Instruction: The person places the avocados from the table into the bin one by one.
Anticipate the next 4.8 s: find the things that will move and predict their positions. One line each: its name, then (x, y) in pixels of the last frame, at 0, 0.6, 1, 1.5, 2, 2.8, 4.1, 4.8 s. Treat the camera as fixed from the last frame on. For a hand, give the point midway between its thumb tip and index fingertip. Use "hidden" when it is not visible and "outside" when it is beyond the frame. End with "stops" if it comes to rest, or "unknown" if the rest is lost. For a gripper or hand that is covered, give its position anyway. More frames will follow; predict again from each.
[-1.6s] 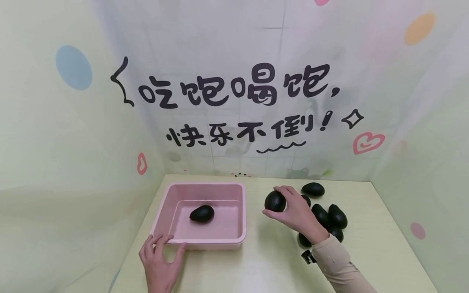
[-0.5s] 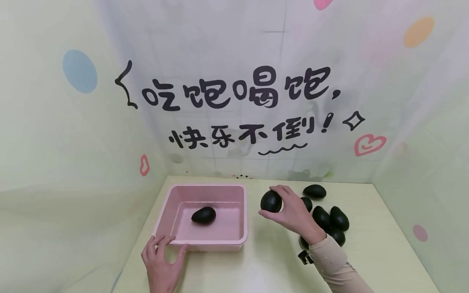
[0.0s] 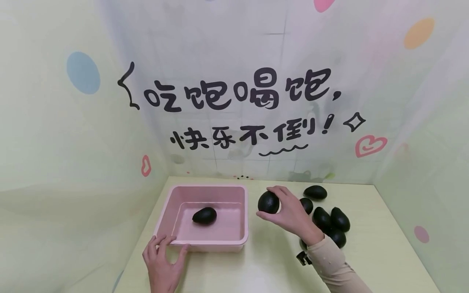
dark green avocado: (269, 203) (263, 202) (259, 202) (250, 206) (246, 207) (237, 213) (201, 235) (201, 235)
right hand: (256, 200) (250, 199) (247, 199) (238, 204) (233, 206) (223, 212) (220, 216) (237, 208)

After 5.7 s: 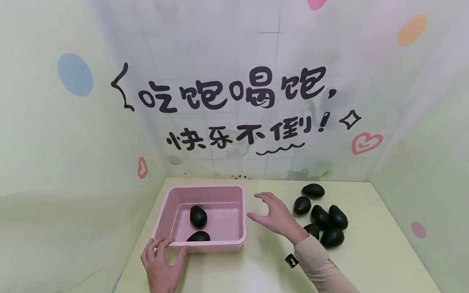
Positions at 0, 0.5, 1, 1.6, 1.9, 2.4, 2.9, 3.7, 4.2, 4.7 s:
right hand: (245, 204) (247, 204) (251, 207) (256, 211) (259, 211) (265, 211) (272, 214) (279, 216) (283, 217) (287, 218)

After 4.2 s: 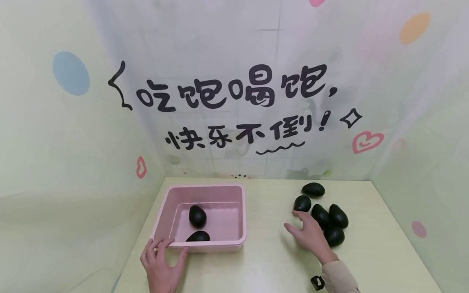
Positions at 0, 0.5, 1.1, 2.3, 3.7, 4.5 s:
right hand: (283, 217) (287, 217) (292, 220) (297, 228) (298, 227) (300, 222)

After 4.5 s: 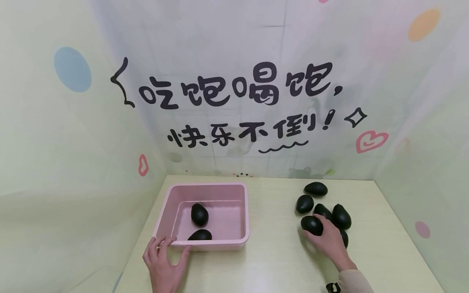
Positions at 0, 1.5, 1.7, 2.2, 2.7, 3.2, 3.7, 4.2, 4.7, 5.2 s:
dark green avocado: (311, 225) (313, 215) (313, 214) (310, 213) (308, 211) (307, 210) (304, 209) (300, 206) (296, 204) (293, 202)
right hand: (303, 221) (303, 211) (303, 210) (300, 209) (298, 207) (296, 206) (294, 205) (291, 203) (286, 200) (283, 198)

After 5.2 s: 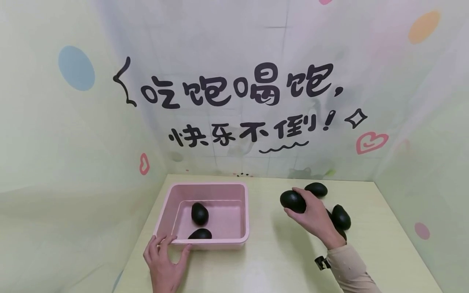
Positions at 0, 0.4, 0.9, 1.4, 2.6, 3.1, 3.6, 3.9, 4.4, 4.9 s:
dark green avocado: (293, 202) (290, 200) (286, 199) (284, 199) (266, 202) (261, 203) (257, 204) (253, 206) (247, 206) (238, 207)
right hand: (283, 198) (280, 197) (275, 195) (272, 196) (255, 198) (250, 199) (244, 202) (241, 203) (235, 203) (226, 206)

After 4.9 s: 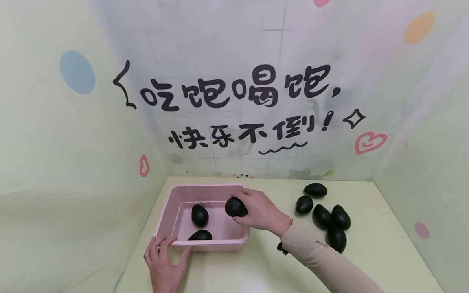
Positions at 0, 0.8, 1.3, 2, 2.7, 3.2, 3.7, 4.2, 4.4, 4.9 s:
dark green avocado: (236, 208) (219, 214) stops
right hand: (226, 207) (221, 207) (229, 207) (241, 207) (249, 211) (253, 214) (257, 216) (264, 217) (267, 216) (271, 216)

